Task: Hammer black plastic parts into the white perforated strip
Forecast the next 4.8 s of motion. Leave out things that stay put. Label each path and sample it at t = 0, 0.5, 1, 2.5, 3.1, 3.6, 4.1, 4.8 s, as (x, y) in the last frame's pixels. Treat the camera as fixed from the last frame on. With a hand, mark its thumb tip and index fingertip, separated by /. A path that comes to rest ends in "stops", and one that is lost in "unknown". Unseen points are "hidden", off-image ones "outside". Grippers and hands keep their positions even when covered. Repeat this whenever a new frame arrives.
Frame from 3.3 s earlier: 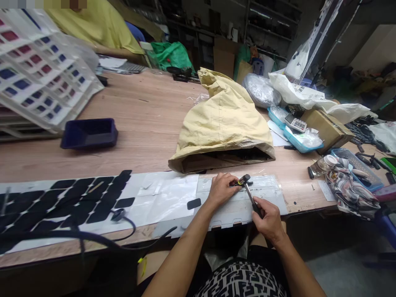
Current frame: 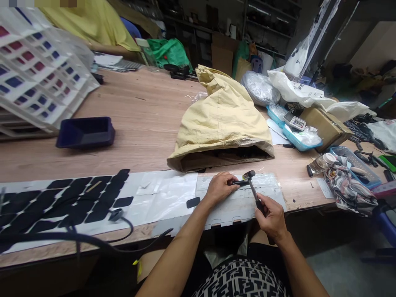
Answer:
small hammer: (256, 196) (248, 196) (263, 190) (264, 185) stops
yellow woven sack: (222, 126) (222, 126) (222, 126) (222, 116) (216, 119) (226, 124) stops
left hand: (237, 185)/(238, 183) (237, 185)/(237, 183) (240, 191)/(239, 187) (231, 119)/(234, 120) (230, 129)/(230, 120) (247, 192)/(248, 179) (242, 196)/(248, 183) (243, 195)/(244, 190)
right hand: (258, 208)/(254, 193) (252, 210)/(249, 196) (262, 195)/(261, 184) stops

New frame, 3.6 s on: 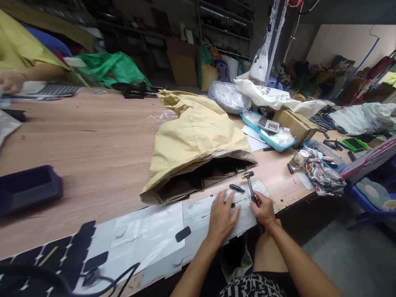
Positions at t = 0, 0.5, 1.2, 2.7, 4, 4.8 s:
small hammer: (252, 191) (250, 191) (251, 191) (255, 224) (262, 215) (261, 215)
black plastic part: (231, 204) (232, 201) (235, 204) (235, 212) (245, 256) hidden
left hand: (237, 204)/(235, 191) (233, 209)/(236, 194) (234, 207)/(234, 202) (237, 214)/(238, 209) (239, 262)/(243, 252) (204, 183)/(200, 184)
right hand: (252, 202)/(251, 191) (252, 202)/(249, 191) (252, 202)/(250, 191) (261, 237)/(256, 221) (265, 226)/(262, 211) (265, 226)/(262, 211)

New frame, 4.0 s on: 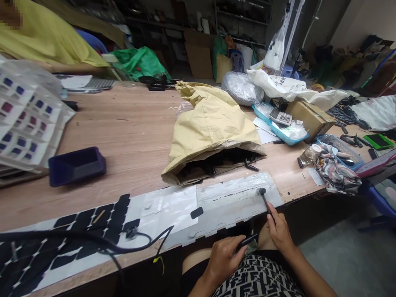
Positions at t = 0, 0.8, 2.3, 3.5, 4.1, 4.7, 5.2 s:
small hammer: (267, 205) (267, 206) (256, 205) (268, 197) (268, 198) (268, 199) (264, 202)
black plastic part: (252, 167) (252, 167) (252, 167) (252, 167) (255, 169) (252, 181) (246, 193)
black plastic part: hidden (211, 171) (241, 192) (239, 237) hidden hidden hidden
left hand: (244, 245)/(247, 237) (215, 170)/(211, 172) (241, 194)/(241, 191) (239, 240)/(241, 237) (250, 172)/(254, 165) (245, 183)/(246, 180) (242, 194)/(243, 190)
right hand: (270, 216)/(268, 202) (269, 216)/(267, 202) (262, 217)/(257, 202) (271, 209)/(270, 197) (272, 211)/(269, 197) (271, 211)/(269, 197) (269, 214)/(265, 200)

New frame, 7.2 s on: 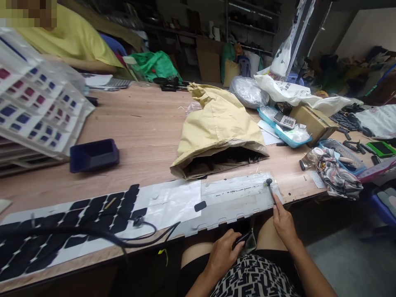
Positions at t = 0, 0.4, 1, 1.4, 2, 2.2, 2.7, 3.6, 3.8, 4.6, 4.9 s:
small hammer: (272, 196) (272, 195) (272, 196) (272, 197) (260, 199) (258, 199) (252, 203) (272, 194) stops
black plastic part: hidden hidden (218, 170) (245, 190) (244, 190) (243, 191) (245, 190) (250, 235) (238, 235) hidden hidden
left hand: (241, 240)/(243, 236) (235, 194)/(234, 193) (220, 177)/(217, 178) (242, 192)/(241, 190) (242, 193)/(242, 190) (242, 193)/(242, 189) (241, 193)/(243, 189) (244, 239)/(246, 236) (236, 239)/(236, 236) (252, 161)/(248, 163) (246, 171)/(245, 173)
right hand: (275, 207)/(274, 194) (275, 207)/(274, 194) (276, 207)/(274, 194) (275, 208)/(273, 194) (265, 211)/(262, 197) (263, 212)/(259, 197) (258, 215)/(253, 200) (275, 205)/(274, 193) stops

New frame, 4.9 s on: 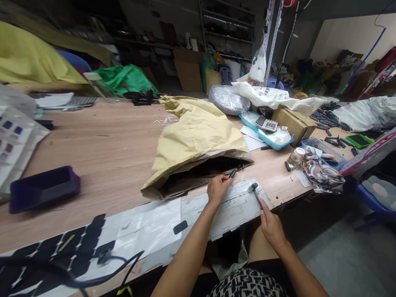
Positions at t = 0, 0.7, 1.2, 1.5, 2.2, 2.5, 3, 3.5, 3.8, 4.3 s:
small hammer: (259, 200) (259, 200) (258, 199) (259, 200) (246, 208) (244, 210) (257, 198) (262, 198) stops
black plastic part: (232, 174) (230, 199) (229, 201) (229, 202) (229, 202) (229, 202) (231, 201) (230, 210) (235, 251) hidden
left hand: (230, 179)/(230, 181) (230, 202)/(228, 197) (228, 203)/(229, 199) (229, 204)/(229, 200) (230, 204)/(231, 200) (230, 204)/(231, 200) (230, 204)/(231, 199) (229, 211)/(232, 209) (232, 251)/(236, 253) (215, 189)/(216, 189)
right hand: (263, 212)/(260, 198) (263, 212)/(260, 198) (263, 211)/(260, 198) (263, 212)/(260, 198) (253, 223)/(248, 207) (251, 223)/(245, 209) (261, 211)/(259, 197) (264, 210)/(263, 197) stops

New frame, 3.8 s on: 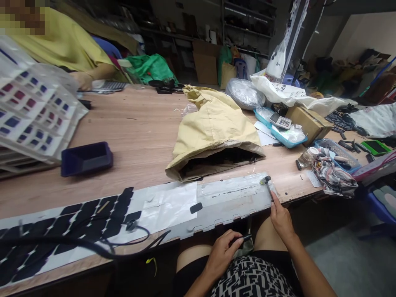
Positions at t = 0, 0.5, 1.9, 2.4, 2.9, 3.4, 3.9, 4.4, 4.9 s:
small hammer: (271, 192) (270, 192) (270, 193) (270, 196) (256, 207) (250, 210) (272, 196) stops
black plastic part: hidden hidden (229, 169) (242, 200) (240, 199) (240, 198) (245, 208) hidden hidden
left hand: (241, 237)/(244, 240) (229, 178)/(229, 179) (230, 173)/(228, 171) (240, 201)/(239, 198) (239, 201)/(239, 198) (239, 201)/(239, 199) (244, 214)/(242, 212) (241, 241)/(239, 234) (218, 162)/(218, 157)
right hand: (273, 204)/(272, 191) (273, 204)/(272, 192) (273, 205)/(272, 192) (272, 210)/(270, 196) (263, 221)/(258, 205) (259, 223)/(253, 207) (275, 208)/(274, 195) stops

